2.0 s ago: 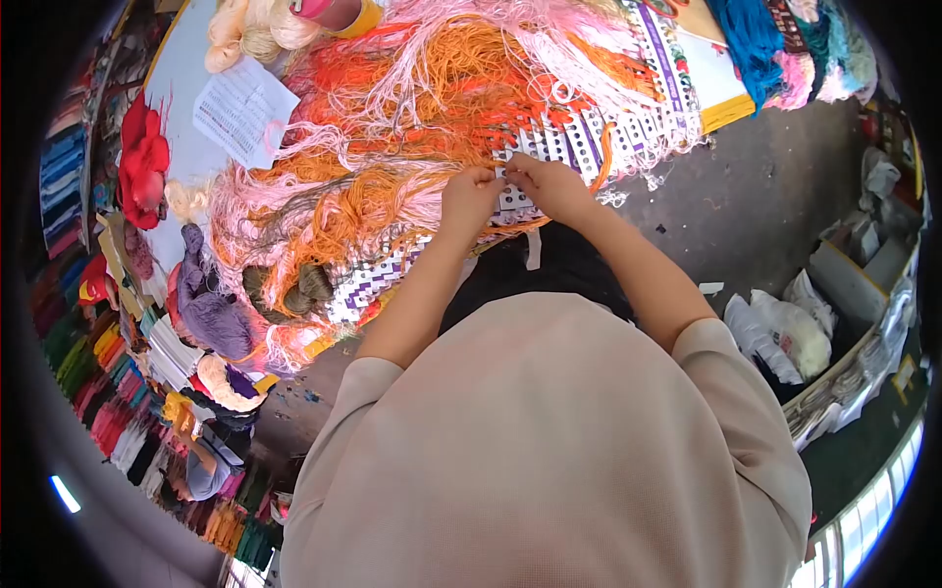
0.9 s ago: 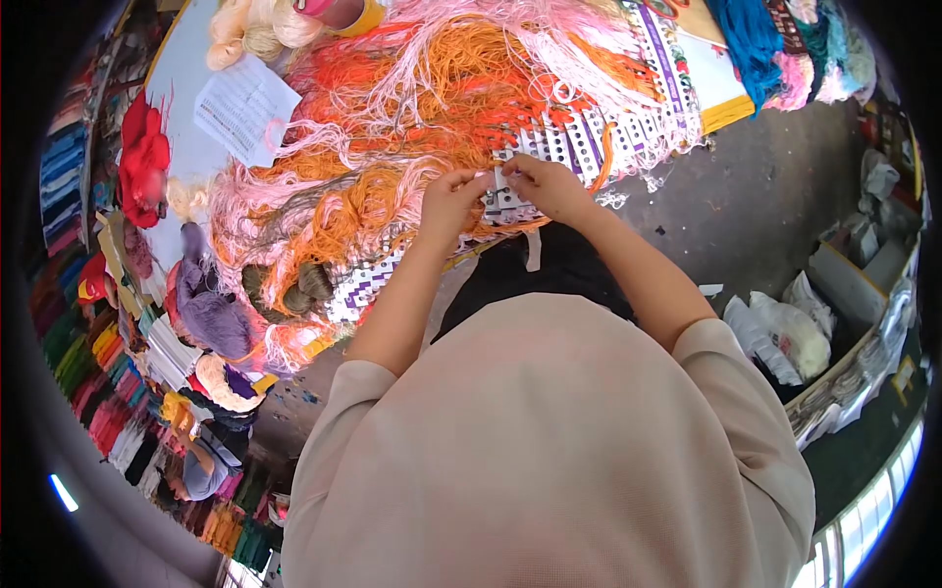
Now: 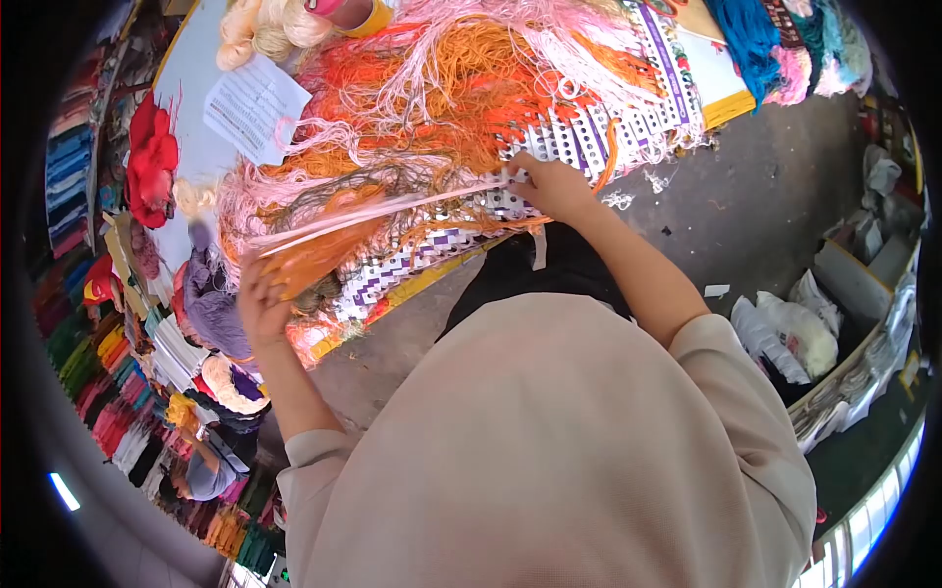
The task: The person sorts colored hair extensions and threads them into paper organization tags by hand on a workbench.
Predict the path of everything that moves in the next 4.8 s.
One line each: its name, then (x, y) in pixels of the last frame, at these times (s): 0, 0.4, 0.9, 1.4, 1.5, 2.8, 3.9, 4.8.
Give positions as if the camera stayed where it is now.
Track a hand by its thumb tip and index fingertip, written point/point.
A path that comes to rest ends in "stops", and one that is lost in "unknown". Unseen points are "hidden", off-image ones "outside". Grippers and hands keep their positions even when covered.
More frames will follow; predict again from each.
orange and pink thread bundle: (321, 247) (308, 249) (390, 190) (386, 193) (386, 194) (243, 302) (301, 251) (381, 204)
left hand: (249, 259)/(259, 258) (361, 216)/(368, 204) (506, 163)/(494, 164) (495, 159)/(496, 166) (479, 159)/(479, 163) (160, 376)/(160, 368) (228, 280)/(238, 262) (514, 174)/(519, 181)
right hand: (511, 187)/(516, 171) (517, 188)/(521, 174) (520, 187)/(524, 172) (520, 186)/(524, 173) (519, 186)/(523, 173) (515, 190)/(521, 177) (818, 202)/(820, 210) (524, 168)/(526, 162)

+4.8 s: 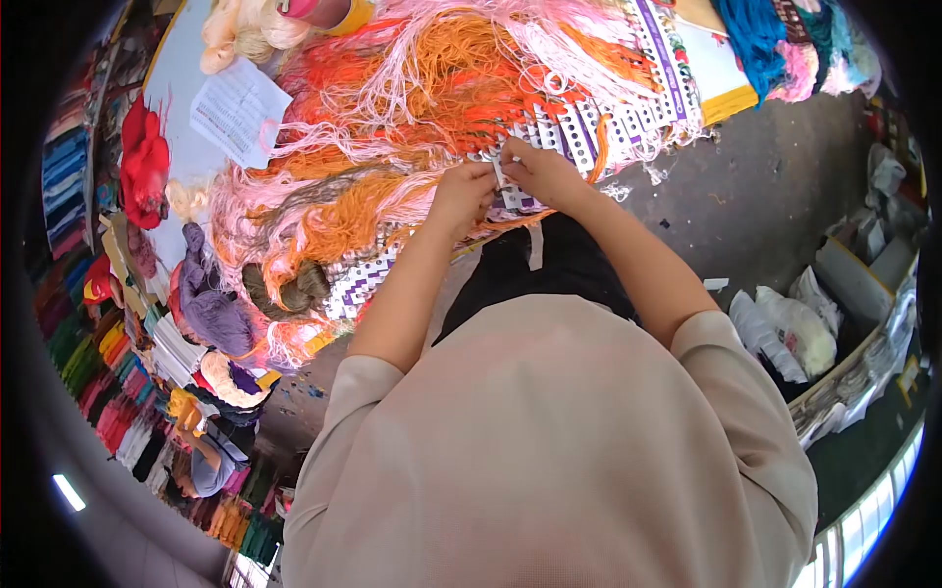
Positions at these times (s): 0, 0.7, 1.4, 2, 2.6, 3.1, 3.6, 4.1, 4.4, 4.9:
rust-orange thread skein: hidden hidden outside outside outside outside outside hidden hidden (178, 312)
orange and pink thread bundle: (361, 210) (358, 209) (363, 208) (277, 226) (343, 235) (347, 247) (348, 254) (348, 238) (345, 222) (287, 242)
left hand: (497, 175)/(502, 183) (466, 167)/(470, 173) (483, 177)/(479, 176) (182, 290)/(188, 281) (383, 125)/(398, 147) (386, 123)/(401, 143) (388, 123)/(402, 142) (386, 125)/(400, 144) (379, 128)/(395, 145) (258, 360)/(245, 302)
right hand: (508, 169)/(510, 162) (503, 175)/(505, 168) (496, 189)/(500, 174) (496, 193)/(504, 168) outside outside outside unknown

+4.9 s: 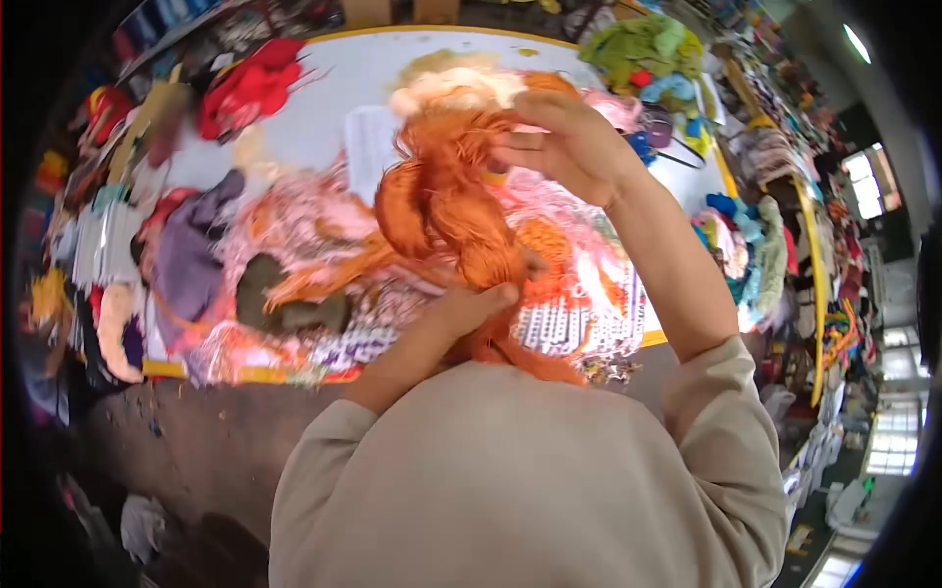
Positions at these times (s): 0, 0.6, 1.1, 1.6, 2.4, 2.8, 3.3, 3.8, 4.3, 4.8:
rust-orange thread skein: (453, 213) (417, 302) (472, 334) (525, 372) (424, 298) (424, 283) (411, 258) (428, 255) (412, 264) (402, 264)
orange and pink thread bundle: (336, 269) (309, 255) stops
left hand: (514, 285)/(525, 257) (469, 366)/(470, 329) (372, 312)/(380, 294) (505, 381)/(491, 359) (391, 284)/(413, 262) (404, 261)/(417, 237) (408, 226)/(414, 212) (416, 228)/(428, 220) (424, 224)/(433, 216) (419, 237)/(430, 227)
right hand: (539, 110)/(523, 101) (451, 312)/(425, 262) (513, 333)/(494, 293) (541, 390)/(525, 360) (463, 306)/(453, 271) (463, 278)/(449, 237) (456, 258)/(448, 221) (473, 253)/(466, 214) (430, 240)/(449, 156) (445, 235)/(436, 177)

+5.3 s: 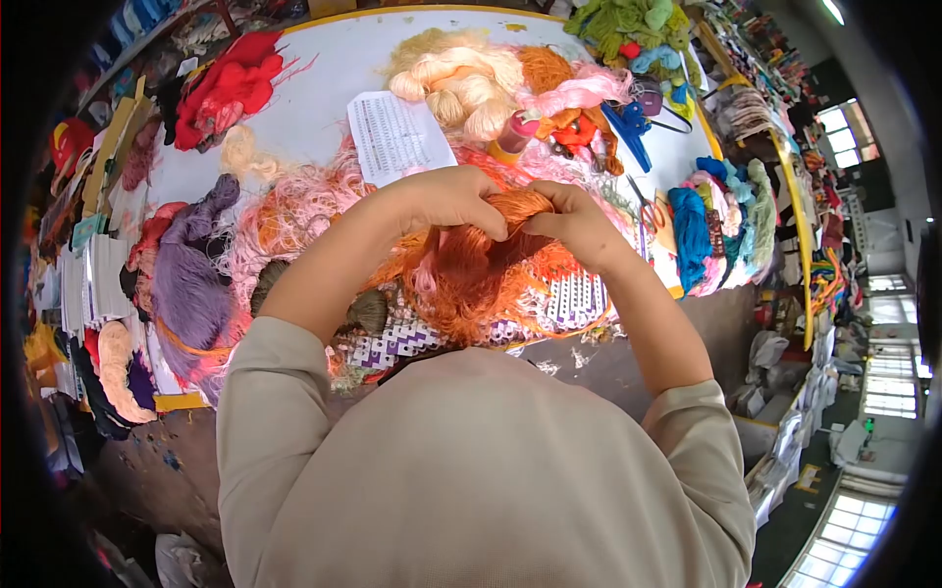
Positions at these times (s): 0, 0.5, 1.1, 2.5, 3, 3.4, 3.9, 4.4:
rust-orange thread skein: (483, 253) (476, 248) (479, 231) (501, 260) (478, 246) (468, 249) (466, 221) (465, 218)
left hand: (500, 235)/(496, 231) (488, 234)/(492, 226) (440, 172)/(449, 173) (509, 215)/(552, 223) (520, 246)/(540, 234) (509, 256)/(524, 246) (508, 229)/(520, 224) (506, 233)/(517, 227)
right hand: (524, 227)/(510, 211) (506, 234)/(497, 210) (526, 185)/(522, 199) (535, 247)/(529, 245) (540, 255)/(536, 263) (526, 258)/(515, 254) (519, 235)/(517, 239) (519, 233)/(515, 238)

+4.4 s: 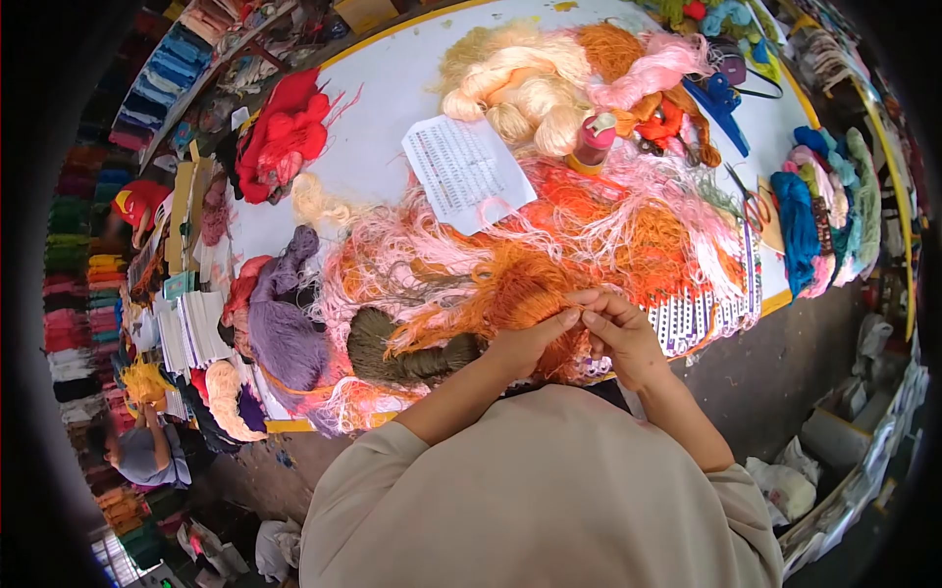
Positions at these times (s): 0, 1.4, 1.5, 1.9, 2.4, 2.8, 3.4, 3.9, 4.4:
rust-orange thread skein: (530, 294) (586, 341) (598, 341) (627, 331) (606, 329) (632, 335) (542, 313) (630, 291) (640, 295)
left hand: (575, 312)/(592, 295) (596, 320)/(619, 325) (619, 323)/(643, 321) (661, 327)/(675, 318) (637, 327)/(650, 317) (668, 341)/(670, 351) (432, 264)/(446, 260) (672, 311)/(673, 305) (677, 315)/(675, 316)
right hand: (590, 312)/(586, 318) (690, 326)/(686, 328) (687, 325)/(682, 327) (676, 338)/(670, 331) (695, 346)/(689, 349) (712, 340)/(709, 340) (851, 331)/(852, 326) (695, 324)/(696, 322) (709, 313)/(705, 316)

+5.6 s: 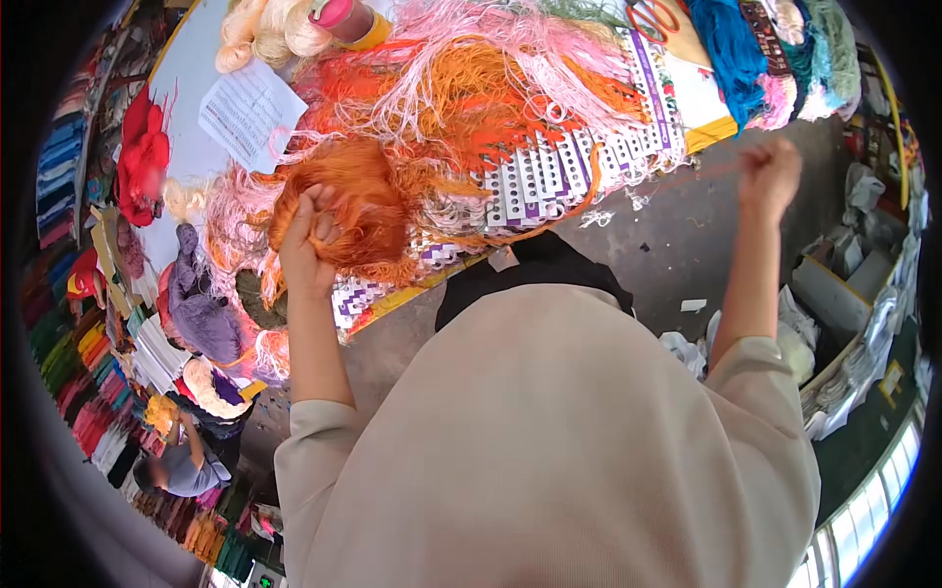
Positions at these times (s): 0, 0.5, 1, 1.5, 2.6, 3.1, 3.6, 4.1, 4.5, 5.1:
rust-orange thread skein: (353, 203) (392, 167) (403, 154) (415, 153) (292, 231) (278, 264) (314, 251) (349, 202) (359, 192) (372, 193)
left hand: (314, 198)/(330, 185) (478, 184)/(467, 183) (494, 182)/(492, 177) (473, 176)/(480, 175) (216, 225)/(248, 181) (300, 237)/(356, 193) (356, 222)/(392, 202) (219, 222)/(229, 220) (264, 201)/(274, 201) (289, 197)/(302, 199)
right hand: (760, 134)/(757, 138) (506, 179)/(510, 175) (504, 178)/(508, 173) (503, 182)/(507, 177) (459, 183)/(468, 169) (344, 254)/(342, 247) (414, 221)/(410, 227) (804, 167)/(804, 178) (663, 125)/(659, 125) (591, 176)/(596, 171)

